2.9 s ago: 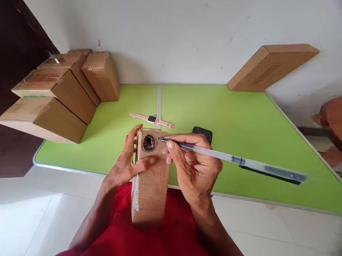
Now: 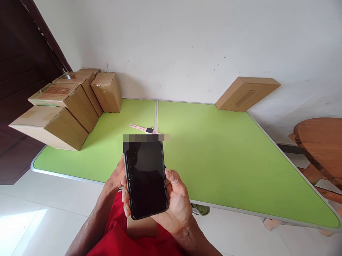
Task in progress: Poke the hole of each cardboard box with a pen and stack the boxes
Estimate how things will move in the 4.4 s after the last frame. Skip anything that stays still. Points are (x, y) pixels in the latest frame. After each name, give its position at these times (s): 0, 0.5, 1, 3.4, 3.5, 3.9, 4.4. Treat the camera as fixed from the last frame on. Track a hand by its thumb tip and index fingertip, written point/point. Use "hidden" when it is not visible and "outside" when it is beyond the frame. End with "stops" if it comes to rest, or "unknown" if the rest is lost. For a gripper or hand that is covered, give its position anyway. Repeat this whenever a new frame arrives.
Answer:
narrow cardboard box with white label: hidden hidden (138, 187) (92, 104) (115, 99) stops
black smartphone: (146, 178) (151, 173) (189, 156) (187, 160) stops
right hand: (160, 162)/(138, 169) (164, 163)/(142, 173) (200, 149)/(181, 149) (113, 121)/(116, 112) (137, 118)/(140, 112) (247, 104)/(246, 106) (292, 86)/(262, 92)

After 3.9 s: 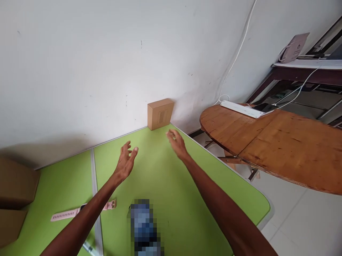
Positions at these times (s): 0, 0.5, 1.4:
flat cardboard box with printed text: (160, 114) (160, 115) (91, 180)
left hand: (137, 145)/(130, 141) (157, 112)/(147, 109) (81, 221)/(56, 192)
right hand: (163, 129)/(165, 129) (179, 107)/(169, 112) (131, 212)/(122, 187)

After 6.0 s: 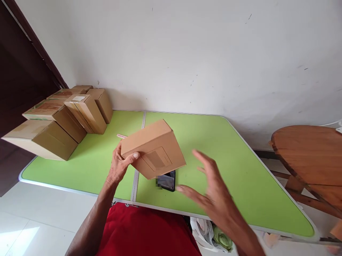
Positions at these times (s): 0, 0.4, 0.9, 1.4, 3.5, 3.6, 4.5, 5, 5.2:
flat cardboard box with printed text: (154, 149) (152, 185) (155, 206) (149, 197) (116, 198) (118, 197) (121, 197) (147, 194) (151, 194)
pen: hidden hidden hidden hidden (134, 152) (134, 152) (140, 161) (164, 181) (168, 188)
left hand: (138, 154)/(135, 143) (116, 170)/(132, 159) (131, 181)/(134, 158) (126, 180)/(133, 166) unknown
right hand: (179, 183)/(193, 160) (173, 165)/(160, 164) unknown

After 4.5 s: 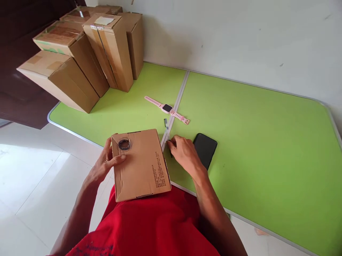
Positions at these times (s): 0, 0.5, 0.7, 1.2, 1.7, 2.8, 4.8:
flat cardboard box with printed text: (141, 164) (176, 175) (181, 175) (180, 176) (179, 174) (163, 163) (225, 145)
pen: (168, 133) (231, 181) (229, 190) (224, 189) (270, 173) (221, 126) (221, 126)
black smartphone: (204, 151) (204, 151) (204, 151) (204, 151) (204, 151) (204, 151) (217, 159)
left hand: (127, 153)/(122, 136) (168, 168)/(153, 126) (173, 170)/(159, 129) (172, 169)/(161, 130) (167, 165)/(156, 129) (156, 150)/(148, 130) (185, 137)/(175, 124)
right hand: (169, 142)/(170, 147) (195, 155)/(187, 147) (190, 162)/(187, 155) (184, 162)/(179, 162) (229, 151)/(215, 155) (198, 148)/(212, 160) (231, 151)/(197, 148)

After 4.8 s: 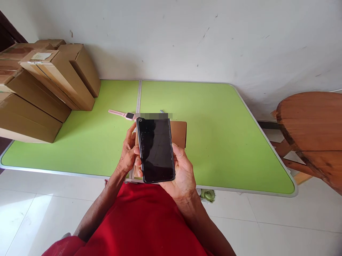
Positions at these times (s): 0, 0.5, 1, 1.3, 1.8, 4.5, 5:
flat cardboard box with printed text: (176, 135) (121, 142) (106, 152) (108, 154) (84, 152) (64, 104) (64, 104)
large plain cardboard box: (26, 119) (26, 119) (26, 119) (26, 119) (26, 119) hidden (137, 153)
black smartphone: (156, 150) (166, 150) (158, 155) (157, 156) (153, 153) stops
left hand: (145, 139)/(140, 130) (110, 140)/(102, 128) (93, 151)/(87, 141) (95, 151)/(91, 141) (65, 144)/(86, 141) unknown
right hand: (170, 140)/(150, 146) (182, 140)/(155, 144) (160, 147)/(167, 156) (160, 149)/(165, 151) (106, 151)/(102, 126) unknown

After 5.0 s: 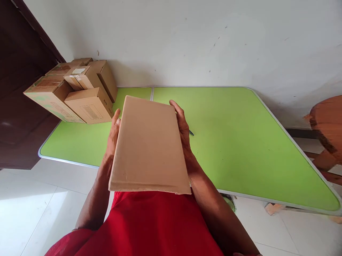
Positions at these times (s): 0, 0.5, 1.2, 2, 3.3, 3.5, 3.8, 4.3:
large plain cardboard box: (150, 146) (156, 188) (137, 196) (140, 193) (138, 205) (139, 203) (138, 202) (139, 200)
pen: (191, 133) (191, 133) (191, 133) (191, 133) (214, 196) (211, 196) (217, 192) (267, 107)
right hand: (170, 117)/(165, 104) (152, 135)/(155, 143) (142, 146)/(141, 157) (134, 163)/(135, 162) (154, 186)/(147, 182) (153, 186)/(144, 182) (157, 181)/(151, 184) (206, 111)/(203, 123)

